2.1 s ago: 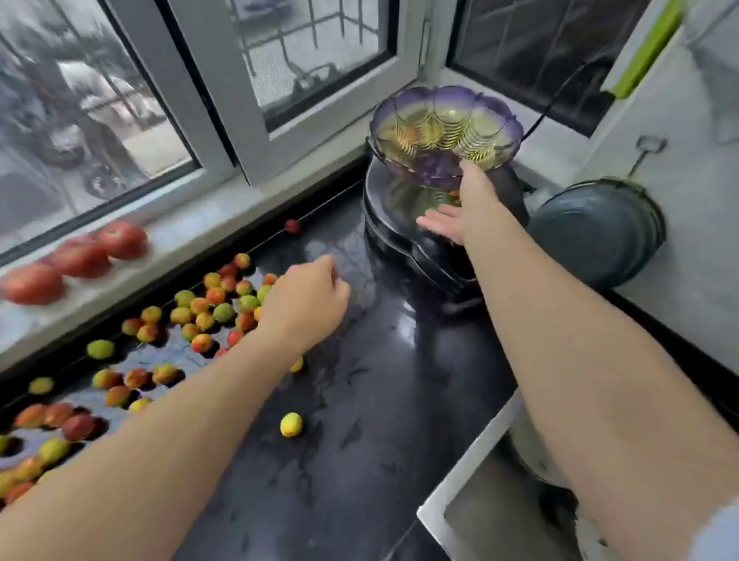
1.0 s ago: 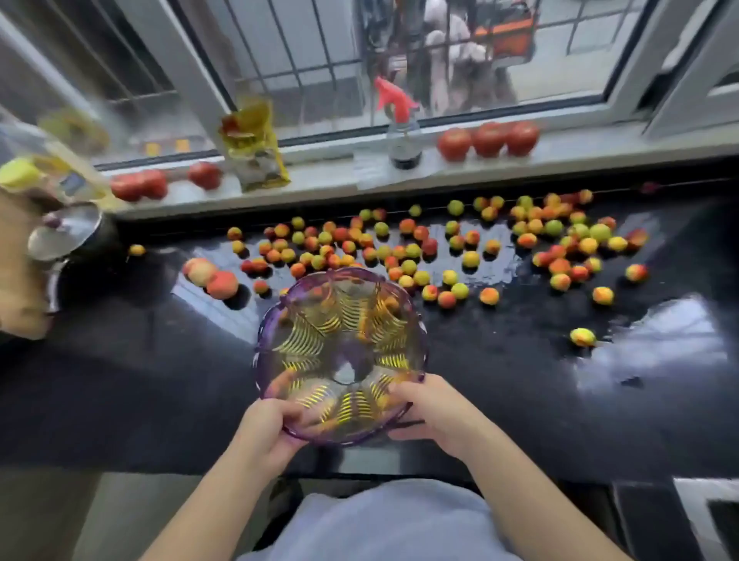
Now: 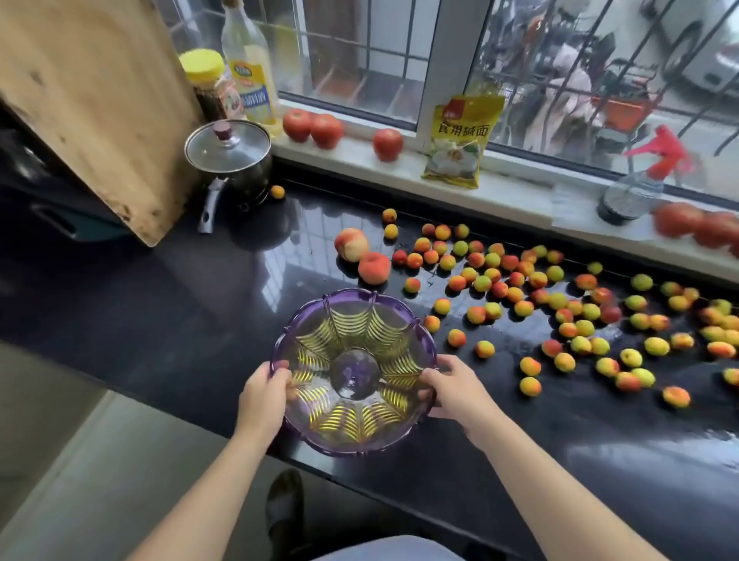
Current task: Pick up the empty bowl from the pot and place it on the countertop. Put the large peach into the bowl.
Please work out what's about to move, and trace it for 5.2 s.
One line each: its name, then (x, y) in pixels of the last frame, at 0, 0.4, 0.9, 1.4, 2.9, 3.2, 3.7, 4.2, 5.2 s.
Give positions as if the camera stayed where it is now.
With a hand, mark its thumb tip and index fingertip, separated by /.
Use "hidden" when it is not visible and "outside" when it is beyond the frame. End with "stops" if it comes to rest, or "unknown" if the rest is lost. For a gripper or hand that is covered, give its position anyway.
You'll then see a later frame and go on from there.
purple glass bowl: (354, 371) (360, 375) (244, 295) (244, 294) (246, 296) (245, 296) (249, 296) (242, 295) (241, 294)
large red peach: (374, 268) (374, 268) (374, 268) (368, 265) (241, 291) stops
large pale yellow-pink peach: (351, 244) (351, 244) (351, 244) (351, 244) (351, 244) (346, 244) (307, 253) (272, 288) (281, 293)
left hand: (285, 371)/(293, 370) (245, 325)/(272, 332) (194, 343)/(207, 331) (198, 335)/(208, 327) (196, 338)/(206, 324) (196, 338)/(210, 324) (199, 340)/(202, 325) (198, 337)/(201, 323) (182, 331)/(169, 312)
right hand: (427, 372)/(425, 363) (410, 319)/(415, 318) (317, 303)/(318, 311) (355, 275)/(375, 254) (354, 290)/(351, 267) (341, 261)/(340, 224) (290, 267)/(291, 233) (259, 305)/(264, 271) (272, 198)/(287, 183)

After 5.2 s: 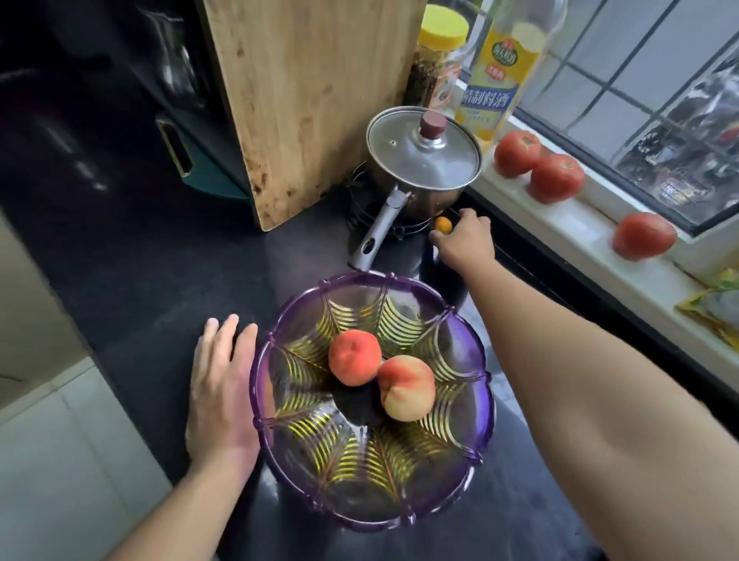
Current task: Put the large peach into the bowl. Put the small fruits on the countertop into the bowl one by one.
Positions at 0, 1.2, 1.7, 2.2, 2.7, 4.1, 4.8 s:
purple glass bowl: (372, 397) (372, 397) (372, 397) (372, 397) (396, 408) (436, 527) (437, 530)
small orange apricot: (442, 226) (472, 487) stops
small yellow apricot: (586, 360) (586, 360) (590, 352) (541, 353) (513, 465) outside outside
small red-yellow apricot: (589, 332) (589, 332) (589, 332) (589, 332) (589, 332) hidden outside
left hand: (253, 371)/(248, 334) (254, 373)/(247, 335) (253, 367)/(253, 338) (252, 368)/(250, 334) (297, 445)/(310, 358) outside/(335, 500) outside/(333, 492)
right hand: (434, 232)/(458, 218) (474, 359)/(461, 351) (563, 367)/(571, 351) (538, 350)/(542, 338) (509, 467)/(507, 440) (581, 353)/(575, 331) outside

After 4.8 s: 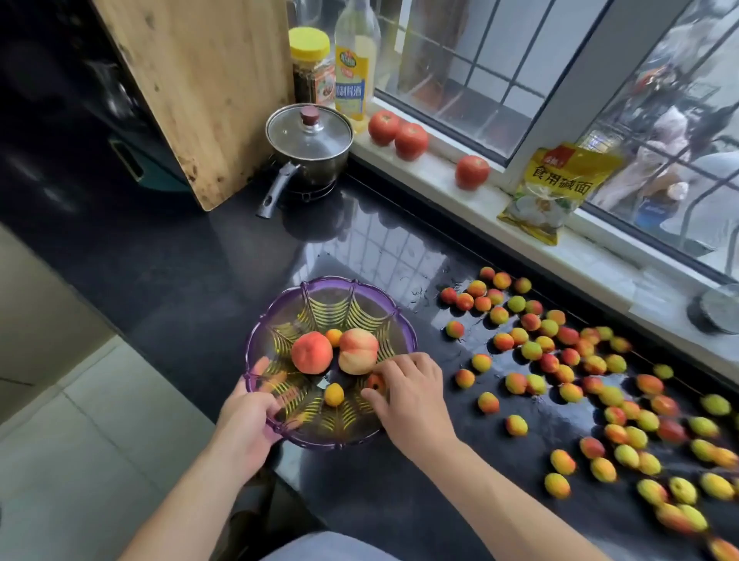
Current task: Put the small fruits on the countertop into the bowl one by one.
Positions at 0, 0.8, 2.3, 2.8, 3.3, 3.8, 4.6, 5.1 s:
purple glass bowl: (330, 362) (346, 326) (360, 318) (358, 318) (356, 316) (353, 308) stops
small red-yellow apricot: (375, 382) (362, 362) stops
small green-red apricot: (516, 383) hidden (369, 409) (352, 456) stops
small red-green apricot: (455, 330) (455, 330) hidden hidden hidden hidden (398, 359) (364, 374)
left hand: (276, 416)/(270, 360) (291, 338)/(295, 313) (282, 310)/(288, 299) (293, 329)/(290, 286) (277, 316)/(279, 284) (290, 321)/(278, 280) (293, 323)/(281, 281) (300, 325)/(288, 281)
right hand: (363, 389)/(376, 375) (477, 388)/(475, 373) (385, 336)/(392, 328) (390, 346)/(394, 339) (437, 310)/(435, 294) (443, 303)/(449, 286) (394, 351)/(401, 345) (395, 345)/(409, 346)

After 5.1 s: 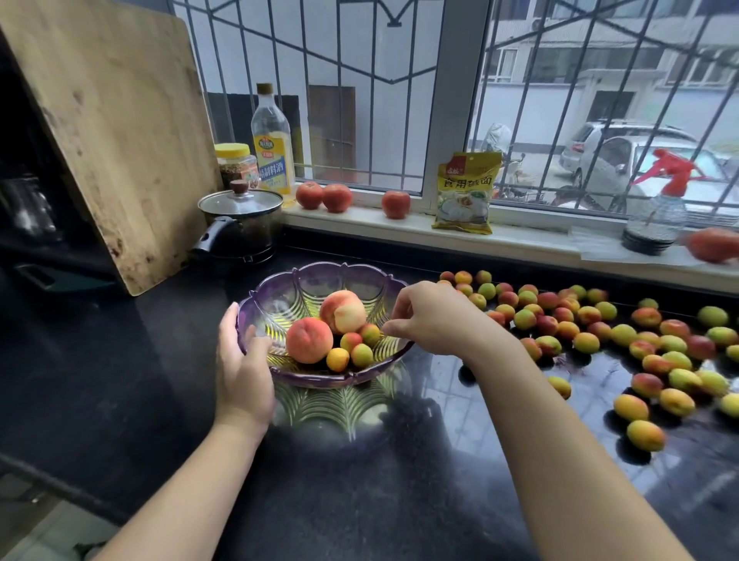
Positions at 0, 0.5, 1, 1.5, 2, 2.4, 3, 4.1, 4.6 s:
purple glass bowl: (326, 325) (318, 329) (322, 327) (321, 329) (325, 329) (331, 328) (337, 322) (357, 340) (358, 341)
small red apricot: hidden (435, 299) (431, 292) (385, 339) (374, 404) stops
small orange-green apricot: (472, 360) (472, 360) (472, 360) (472, 360) (472, 360) (471, 361) hidden (413, 398) (413, 398)
left hand: (261, 336)/(238, 299) (243, 345)/(222, 308) (245, 343)/(227, 307) (249, 344)/(229, 309) (252, 343)/(232, 306) (261, 332)/(237, 306) (391, 391)/(385, 365) (283, 361)/(289, 369) (300, 366)/(302, 382)
right hand: (380, 325)/(396, 325) (484, 301)/(473, 301) (438, 312)/(432, 294) (379, 331)/(390, 327) (431, 295)/(435, 299) (454, 350)/(455, 342) (449, 288)/(450, 285) (463, 299)/(462, 312) (476, 349)/(465, 340)

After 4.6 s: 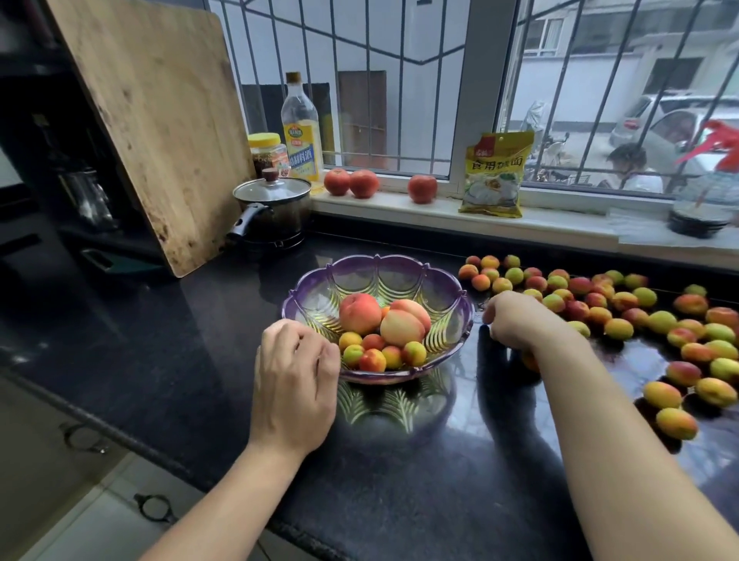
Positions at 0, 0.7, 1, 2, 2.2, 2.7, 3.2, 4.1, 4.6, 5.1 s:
purple glass bowl: (378, 319) (381, 321) (384, 315) (390, 315) (393, 316) (397, 316) (398, 317) (411, 323) stops
small yellow-red apricot: (494, 324) (412, 357) (412, 357) hidden hidden hidden hidden hidden hidden hidden
small orange-red apricot: (530, 360) (530, 360) (530, 360) (475, 338) (448, 382) (448, 382) (448, 382) (448, 382) hidden hidden
left hand: (323, 340)/(325, 356) (361, 362)/(350, 372) (330, 350)/(334, 359) (393, 390)/(406, 377) (394, 389)/(406, 379) (378, 376)/(386, 369) (404, 389)/(401, 364) (384, 374)/(374, 371) (370, 387)/(375, 374) (371, 388)/(375, 379)
right hand: (499, 332)/(487, 324) (416, 320)/(434, 318) (472, 264)/(477, 274) (458, 317)/(461, 317) (446, 328)/(448, 332) (513, 339)/(499, 326) (561, 372)/(562, 357) (516, 329)/(498, 319) (546, 344)/(534, 305) (545, 343)/(541, 313)

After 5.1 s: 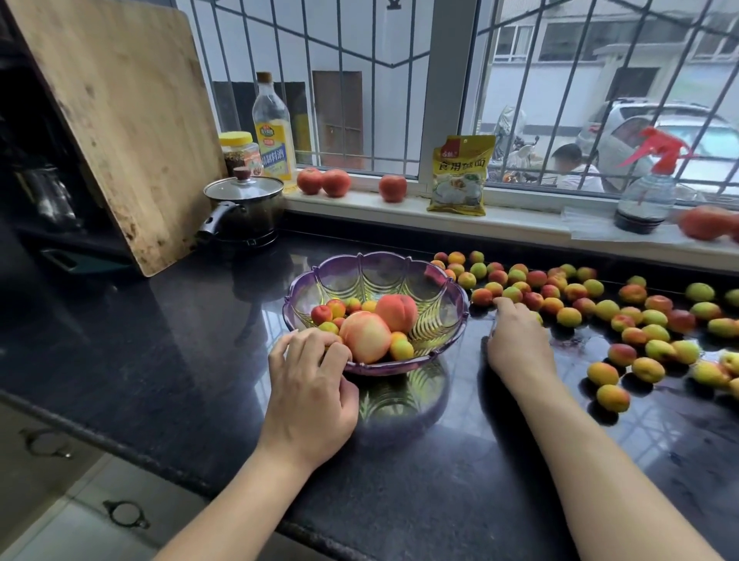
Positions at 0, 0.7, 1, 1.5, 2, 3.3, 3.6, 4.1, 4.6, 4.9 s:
purple glass bowl: (376, 313) (373, 314) (373, 314) (367, 299) (364, 294) (360, 291) (356, 294) stops
small red-green apricot: hidden (444, 307) (395, 324) (395, 324) (395, 324) hidden hidden hidden hidden hidden
small yellow-orange apricot: hidden hidden hidden hidden hidden hidden hidden (464, 279) (466, 292) (384, 279)
left hand: (339, 376)/(343, 368) (340, 376)/(343, 367) (339, 372)/(340, 369) (295, 336)/(295, 301) (304, 350)/(305, 328) (307, 335)/(303, 325) (288, 342)/(299, 306) (295, 335)/(305, 321) (294, 340)/(307, 324) (299, 340)/(307, 323)
right hand: (503, 330)/(499, 303) (438, 302)/(441, 297) (462, 291)/(447, 300) (459, 323)/(442, 312) (476, 302)/(477, 292) (444, 266)/(437, 277) (469, 273)/(459, 282) (464, 296)/(476, 258) (463, 294)/(470, 283) (374, 268)/(377, 272)

